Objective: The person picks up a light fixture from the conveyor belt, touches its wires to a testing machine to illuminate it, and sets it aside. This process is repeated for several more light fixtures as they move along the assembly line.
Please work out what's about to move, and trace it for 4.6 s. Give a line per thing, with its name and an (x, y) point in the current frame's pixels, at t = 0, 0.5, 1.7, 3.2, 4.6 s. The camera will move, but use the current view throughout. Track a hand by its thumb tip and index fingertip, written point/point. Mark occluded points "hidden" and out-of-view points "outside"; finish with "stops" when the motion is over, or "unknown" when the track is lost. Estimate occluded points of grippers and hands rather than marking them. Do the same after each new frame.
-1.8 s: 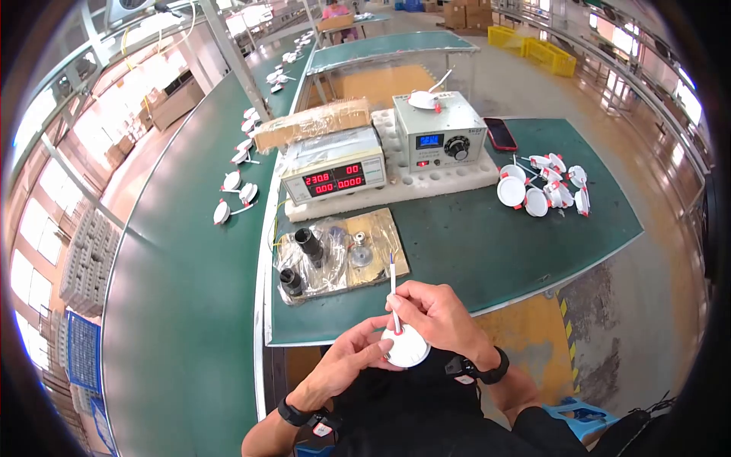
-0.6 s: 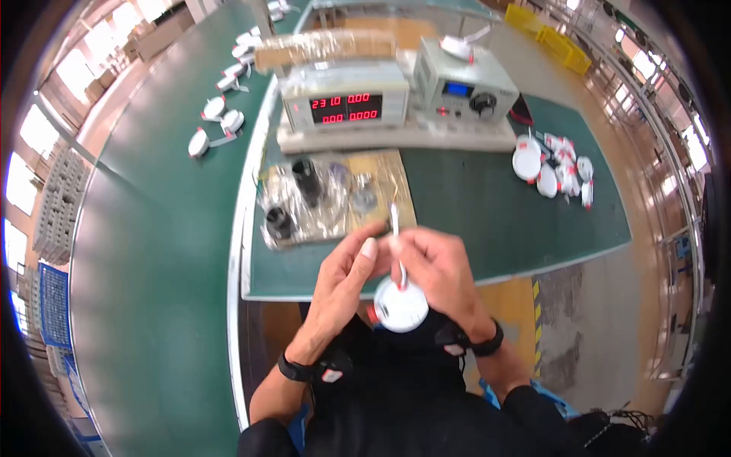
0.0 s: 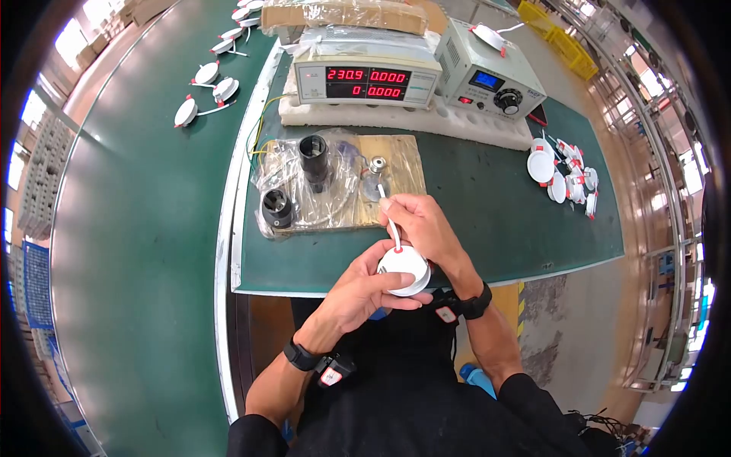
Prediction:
white round downlight with red clips: (403, 271) (410, 259) (410, 258) (205, 431) hidden
white round downlight with red clips: (185, 112) (185, 112) (185, 112) (185, 112) (388, 330)
left hand: (408, 276)/(413, 247) (419, 259)/(423, 239) (422, 249)/(428, 238) (185, 409)/(177, 409) (421, 349)/(420, 316)
right hand: (386, 203)/(389, 226) (388, 197)/(395, 220) (391, 197)/(396, 217) (421, 204)/(421, 225) (409, 314)/(391, 307)

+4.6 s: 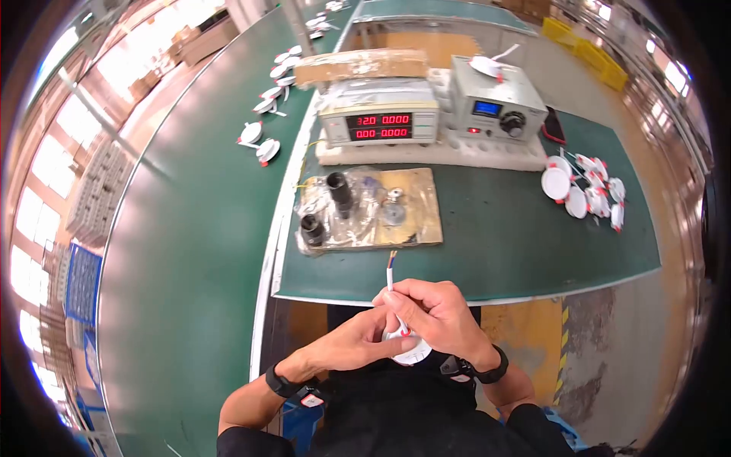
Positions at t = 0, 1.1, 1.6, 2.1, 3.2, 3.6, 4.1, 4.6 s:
white round downlight with red clips: (409, 345) (426, 336) (429, 332) (428, 325) (424, 335) (427, 338) (423, 337) (424, 333)
left hand: (408, 341)/(415, 315) (381, 269)/(398, 256) (391, 260)/(394, 248) (369, 244)/(390, 246) (378, 247)/(399, 249) (386, 249)/(400, 240) (392, 268)/(401, 247) (373, 249)/(382, 241)
right hand: (390, 300)/(381, 298) (394, 288)/(386, 286) (390, 283)/(388, 292) (392, 272)/(386, 284) (395, 280)/(385, 293) (394, 279)/(389, 294) (388, 280)/(390, 301) (390, 274)/(383, 285)

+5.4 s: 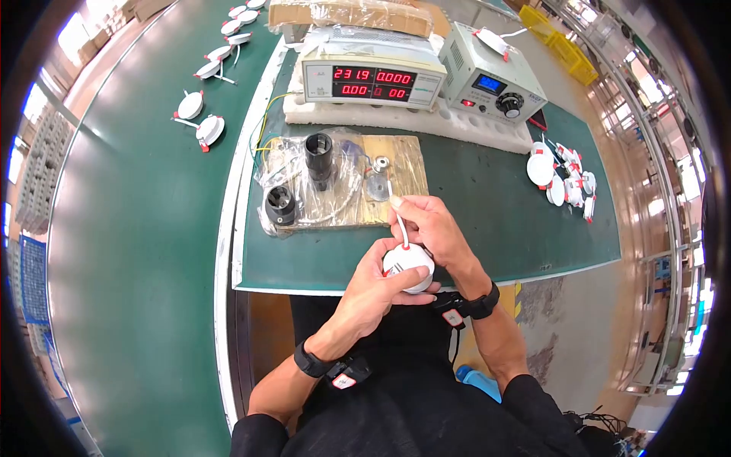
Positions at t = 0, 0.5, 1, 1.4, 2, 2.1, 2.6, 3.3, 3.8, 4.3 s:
white round downlight with red clips: (408, 267) (403, 260) (400, 258) (402, 256) (405, 254) (405, 254) (409, 257) (415, 262) (213, 357) hidden
left hand: (425, 268)/(415, 247) (416, 255)/(412, 240) (416, 251)/(420, 239) (413, 248)/(420, 235) (417, 247)/(422, 238) (417, 247)/(422, 236) (422, 241)/(427, 236) (428, 252)/(433, 242) (195, 352)/(198, 345) (158, 281)/(142, 262)
right hand: (396, 198)/(393, 223) (389, 194)/(387, 217) (387, 195)/(386, 216) (386, 194)/(386, 217) (389, 197)/(387, 216) (389, 196)/(387, 216) (392, 199)/(391, 219) (399, 204)/(398, 222) (398, 212)/(398, 235) (443, 221)/(435, 246)

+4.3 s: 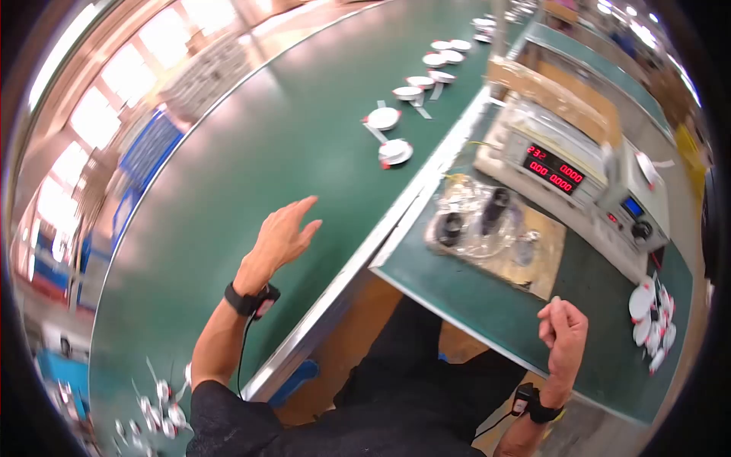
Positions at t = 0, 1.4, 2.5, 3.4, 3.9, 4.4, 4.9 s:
white round downlight with red clips: (395, 151) (470, 380) (500, 329) (493, 320) stops
left hand: (316, 221)/(310, 200) (511, 318)/(528, 299) (525, 319)/(529, 305) (528, 317)/(536, 304) (533, 314)/(537, 307) (527, 318)/(534, 305) (527, 317)/(536, 308)
right hand: (559, 299)/(543, 316) (517, 352)/(503, 352) (531, 264)/(522, 284) (533, 265)/(525, 284) (533, 269)/(526, 284) stops

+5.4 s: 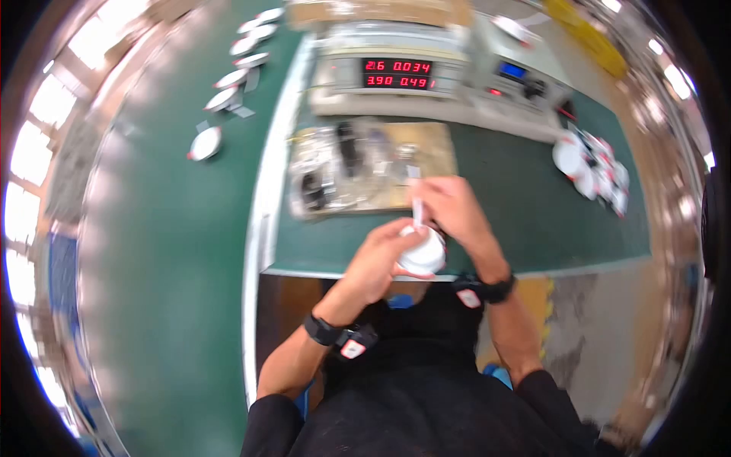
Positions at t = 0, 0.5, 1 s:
left hand: (419, 232)/(430, 233) (187, 414)/(188, 423) (219, 156)/(201, 134)
right hand: (418, 187)/(417, 207) (434, 204)/(431, 224) (463, 226)/(454, 242)

